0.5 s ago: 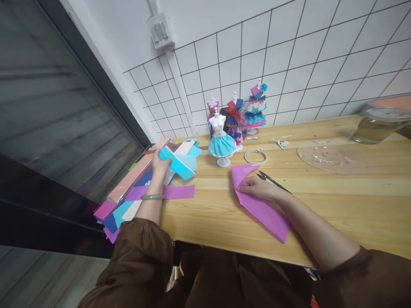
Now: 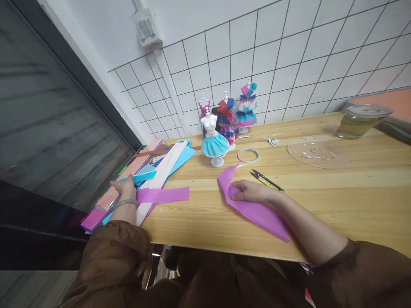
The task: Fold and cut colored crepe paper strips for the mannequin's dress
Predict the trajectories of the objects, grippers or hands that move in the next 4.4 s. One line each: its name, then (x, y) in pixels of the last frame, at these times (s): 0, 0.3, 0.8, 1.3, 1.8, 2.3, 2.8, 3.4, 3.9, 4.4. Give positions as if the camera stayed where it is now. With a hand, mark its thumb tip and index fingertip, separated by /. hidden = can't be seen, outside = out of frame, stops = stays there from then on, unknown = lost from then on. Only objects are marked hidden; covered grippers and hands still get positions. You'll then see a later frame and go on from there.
wide purple crepe paper strip: (252, 210) (249, 212) (244, 212) (224, 183) (216, 182) (219, 184) (225, 181) (229, 179) stops
yellow and black thread snips: (267, 181) (267, 181) (267, 181) (265, 180) (263, 180) (286, 168) (296, 171) stops
right hand: (234, 199)/(235, 198) (236, 198)/(221, 184) (238, 204)/(218, 195) (237, 187)/(232, 170) (254, 174)/(259, 174) (279, 171)/(279, 170) (252, 182)/(256, 185) (266, 174)/(264, 172) (268, 171)/(264, 171) (264, 172)/(264, 170)

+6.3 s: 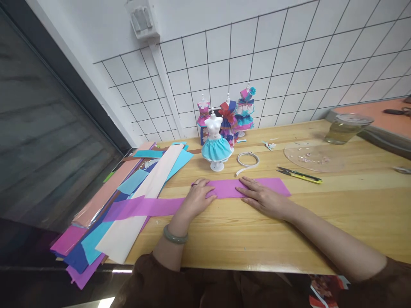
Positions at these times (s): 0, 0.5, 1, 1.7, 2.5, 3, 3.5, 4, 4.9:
wide purple crepe paper strip: (238, 188) (235, 191) (232, 193) (238, 195) (246, 194) (244, 202) (234, 147) (231, 140) (234, 140)
white mini mannequin with turquoise skirt: (216, 144) (216, 144) (216, 144) (216, 144) (216, 144) (216, 146) (217, 152) stops
left hand: (216, 196)/(216, 189) (215, 193)/(215, 193) (214, 193)/(211, 190) (220, 189)/(221, 189) (216, 143)/(207, 133) (215, 145)/(210, 137) (216, 143)/(215, 137) (220, 152)/(218, 139) (207, 144)/(207, 138)
right hand: (245, 200)/(236, 189) (254, 185)/(249, 182) (255, 187)/(251, 186) (243, 195)/(239, 193) (251, 190)/(240, 190) (245, 191)/(240, 194) (248, 141)/(245, 148) (236, 138)/(247, 143) (238, 139)/(237, 135)

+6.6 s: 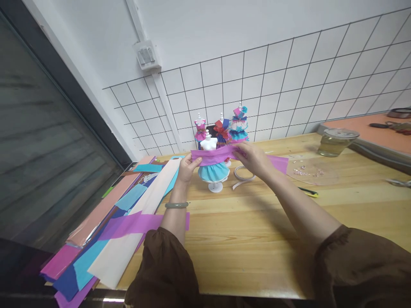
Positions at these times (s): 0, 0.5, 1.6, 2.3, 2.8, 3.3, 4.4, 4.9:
wide purple crepe paper strip: (229, 153) (228, 153) (228, 154) (230, 157) (230, 158) (230, 160) (245, 202) (238, 209)
left hand: (202, 159)/(202, 153) (203, 159)/(202, 153) (202, 158)/(202, 153) (198, 159)/(199, 154) (199, 159)/(200, 156) (199, 161)/(200, 155) (198, 197)/(199, 194) (201, 207)/(198, 204)
right hand: (235, 152)/(231, 151) (235, 153)/(232, 152) (236, 153)/(233, 153) (236, 158)/(242, 161) (236, 160)/(244, 163) (238, 164)/(240, 165) (261, 194)/(253, 190) (246, 220)/(243, 217)

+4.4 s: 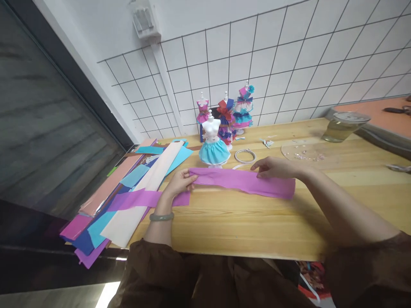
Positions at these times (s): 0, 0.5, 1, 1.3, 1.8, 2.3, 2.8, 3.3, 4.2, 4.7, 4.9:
wide purple crepe paper strip: (243, 181) (236, 188) (237, 186) (237, 187) (236, 187) (238, 187) (238, 187) (236, 190) (239, 198) (236, 197) (240, 199)
left hand: (198, 176)/(199, 174) (201, 185)/(198, 183) (197, 185)/(195, 171) (210, 188)/(210, 184) (219, 195)/(219, 196) (217, 192)/(218, 195) (219, 195)/(219, 197) (199, 174)/(198, 176) (198, 172)/(197, 164) (185, 159)/(203, 164) (196, 165)/(208, 174)
right hand: (260, 175)/(252, 172) (243, 197)/(240, 195) unknown

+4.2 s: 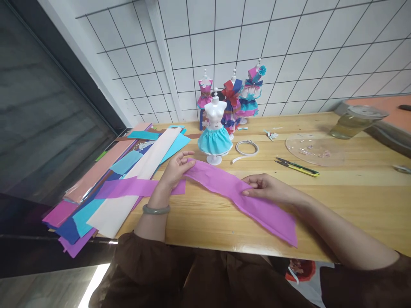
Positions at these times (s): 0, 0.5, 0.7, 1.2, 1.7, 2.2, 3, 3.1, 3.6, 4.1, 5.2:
wide purple crepe paper strip: (239, 193) (235, 191) (240, 194) (239, 179) (217, 188) (208, 182) (210, 181) (210, 181) (214, 181) (211, 174) (204, 166)
left hand: (196, 162)/(194, 154) (182, 148)/(201, 154) (193, 154)/(206, 165) (219, 199)/(226, 195) (211, 173)/(212, 169) (200, 169)/(202, 158) (201, 170)/(201, 160) (201, 169)/(201, 160) (208, 171)/(205, 161) stops
right hand: (245, 196)/(237, 192) (242, 187)/(236, 185) (243, 184)/(241, 189) (244, 177)/(242, 182) (235, 182)/(226, 177) (212, 170)/(207, 159) (211, 162)/(206, 153) (215, 162)/(209, 156) (220, 189)/(222, 195) (223, 184)/(221, 188) (294, 175)/(295, 181)

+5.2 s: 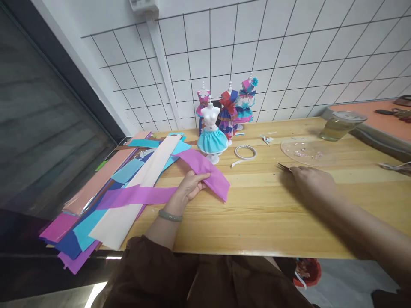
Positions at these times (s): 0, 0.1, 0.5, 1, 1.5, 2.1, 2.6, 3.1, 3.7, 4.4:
wide purple crepe paper strip: (207, 171) (207, 173) (211, 178) (214, 194) (208, 184) (206, 181) (205, 174) (204, 170) (213, 175) (215, 176)
yellow and black thread snips: (290, 171) (281, 172) (235, 174) (241, 196) (241, 188) (242, 182) (244, 178) (247, 175) (244, 178) (237, 171)
left hand: (213, 175)/(210, 168) (213, 174)/(210, 168) (216, 177)/(215, 173) (194, 165)/(195, 162) (184, 159)/(189, 153) (191, 161)/(196, 157) (195, 163)/(199, 158) (203, 174)/(204, 161) (211, 171)/(214, 166) (213, 170)/(217, 166)

